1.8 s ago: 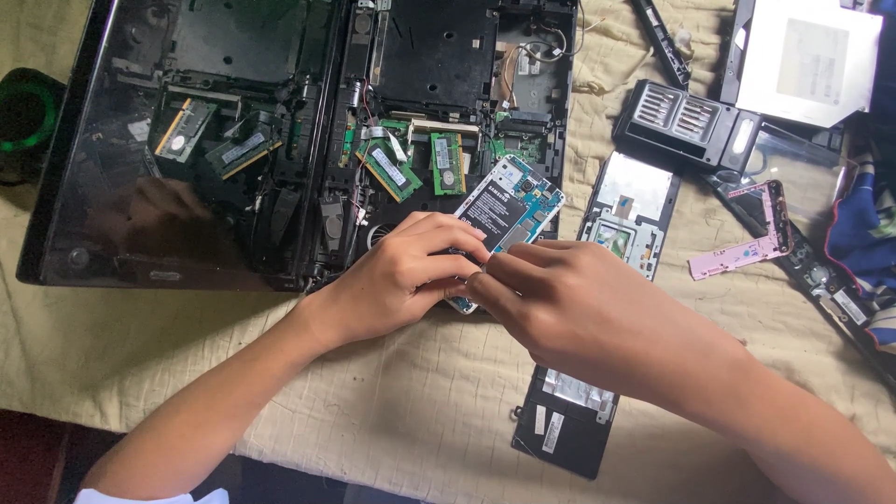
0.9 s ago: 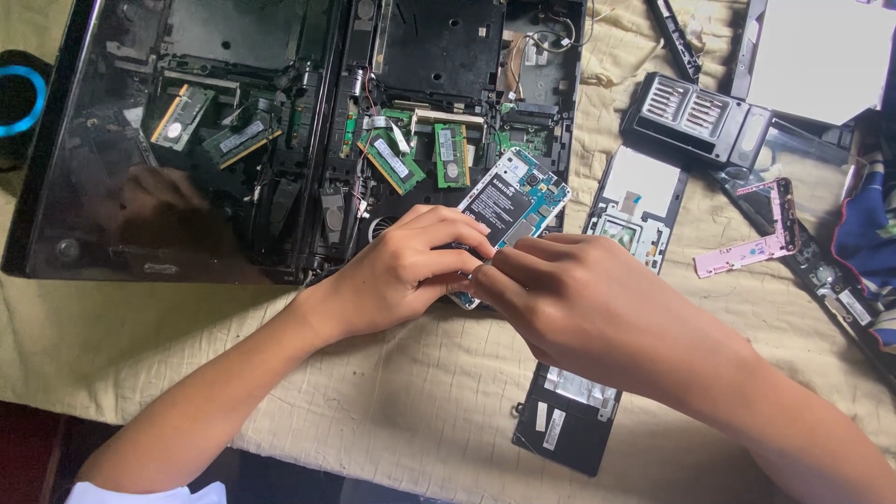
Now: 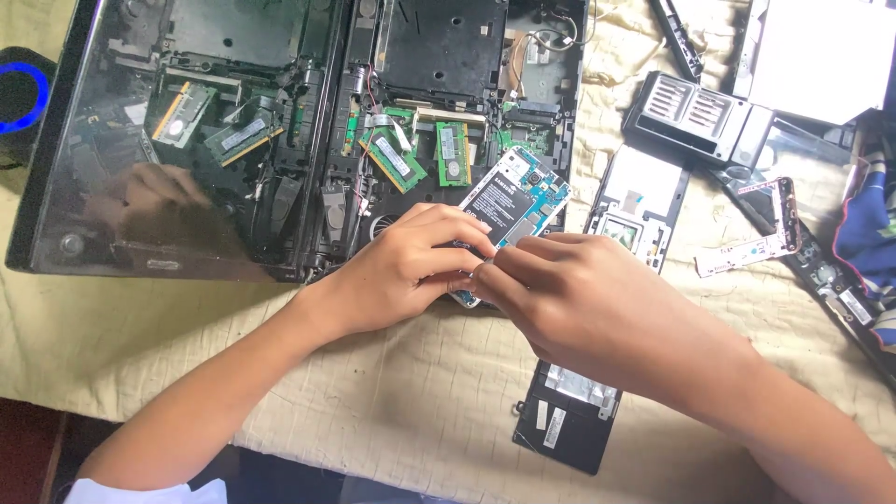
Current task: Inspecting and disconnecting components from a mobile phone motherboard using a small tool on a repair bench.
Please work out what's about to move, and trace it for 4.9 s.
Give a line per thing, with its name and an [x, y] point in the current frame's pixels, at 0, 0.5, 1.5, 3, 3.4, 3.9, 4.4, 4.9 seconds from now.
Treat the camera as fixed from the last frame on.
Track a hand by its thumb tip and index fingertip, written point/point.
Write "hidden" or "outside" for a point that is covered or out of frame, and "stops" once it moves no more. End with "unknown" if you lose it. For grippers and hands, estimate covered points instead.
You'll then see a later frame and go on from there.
left hand: [476, 276]/[486, 263] [476, 277]/[486, 262] [483, 293]/[490, 272] [476, 278]/[491, 266] stops
right hand: [508, 288]/[502, 295] [505, 287]/[499, 294] [517, 297]/[500, 294] [519, 302]/[486, 288] [529, 302]/[474, 282] [521, 298]/[497, 291] [537, 298]/[518, 300] [531, 300]/[518, 300]

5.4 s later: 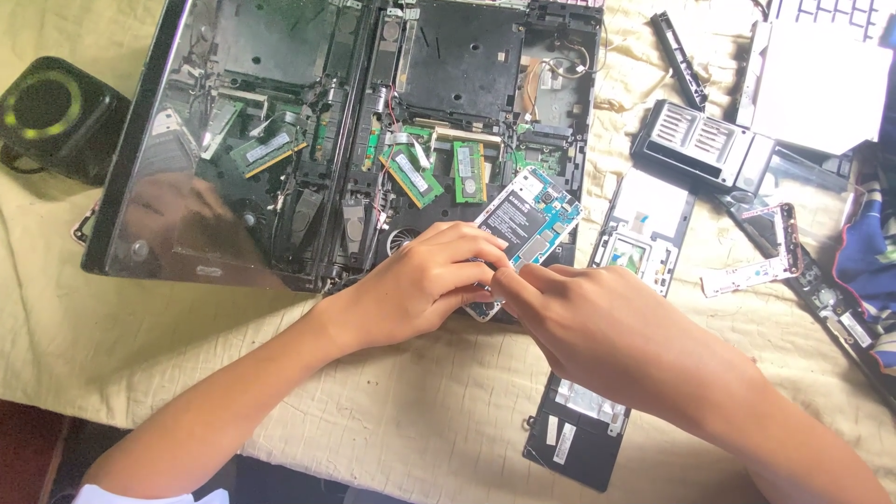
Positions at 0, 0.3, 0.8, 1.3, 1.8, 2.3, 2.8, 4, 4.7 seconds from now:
slim silver precision screwdriver: hidden hidden hidden hidden hidden hidden [484, 290] [789, 345] [739, 389]
left hand: [492, 297]/[495, 288] [491, 296]/[495, 287] [491, 296]/[496, 288] [493, 298]/[496, 289] [489, 295]/[500, 288] [492, 295]/[493, 283] [489, 318]/[496, 234] [499, 311]/[518, 237] [496, 198]/[489, 150]
right hand: [550, 315]/[529, 308] [548, 313]/[524, 304] [545, 313]/[520, 301] [546, 314]/[517, 299] [498, 302]/[521, 309] [487, 306]/[495, 292] [476, 300]/[497, 294] [791, 329]/[789, 322] [725, 381]/[720, 375]

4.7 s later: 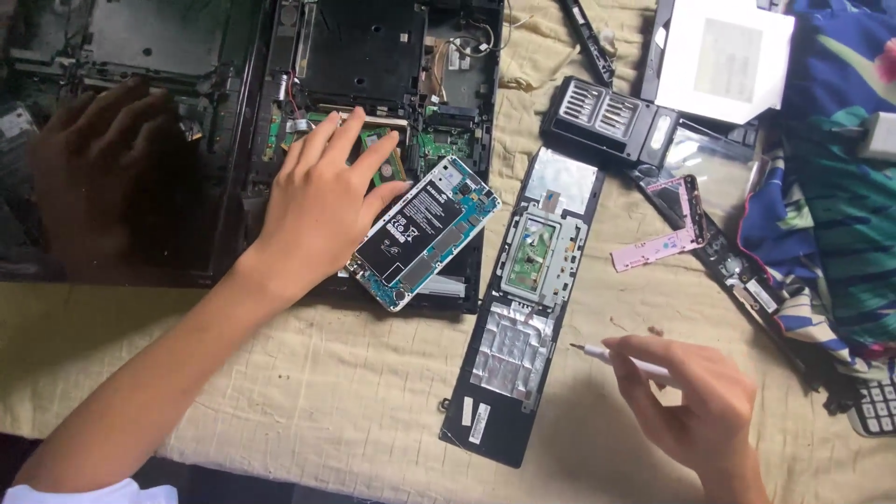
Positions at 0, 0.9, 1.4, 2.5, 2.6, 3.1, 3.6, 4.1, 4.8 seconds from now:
green RAM module with orange sticker: [384, 157] [369, 233] [387, 224] [356, 262] [320, 218] [321, 206] [325, 210] [327, 211] [329, 217]
slim silver precision screwdriver: [630, 363] [628, 339] [623, 336] stops
left hand: [401, 186]/[391, 137] [366, 221]/[348, 242] [380, 229]/[369, 228] [350, 235]/[332, 272] [303, 183]/[322, 250] [311, 176]/[325, 221] [320, 181]/[329, 227] [320, 184]/[328, 230] [324, 189]/[322, 237]
right hand: [619, 356]/[613, 350] [617, 332]/[615, 325] [614, 331]/[610, 327] [610, 332]/[604, 329] stops

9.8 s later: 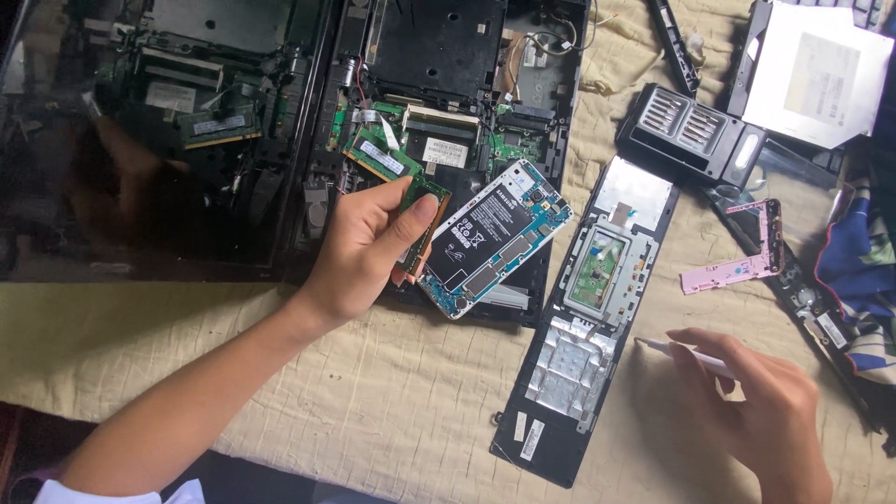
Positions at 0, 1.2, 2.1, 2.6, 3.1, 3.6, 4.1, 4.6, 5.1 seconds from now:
green RAM module with orange sticker: [423, 224] [423, 230] [425, 253] [435, 242] [436, 205] [447, 218] [443, 205] [433, 198] [431, 201]
slim silver precision screwdriver: [692, 356] [698, 354] [577, 256] [519, 215] [547, 201] [505, 208] [493, 206] [478, 206] [473, 206]
left hand: [432, 204]/[417, 242] [436, 210]/[416, 249] [435, 229]/[397, 264] [441, 225]/[398, 259] [442, 222]/[443, 220] [453, 240]/[459, 220] [442, 228]/[458, 221] [435, 217]/[451, 215] [432, 213]/[443, 221]
right hand: [678, 355]/[678, 347] [685, 350]/[683, 346] [565, 260]/[561, 259] [490, 224]/[481, 218] [518, 213]/[513, 202] [484, 233]/[474, 220] [479, 226]/[471, 217] [480, 211]/[473, 210] [479, 213]/[472, 215]

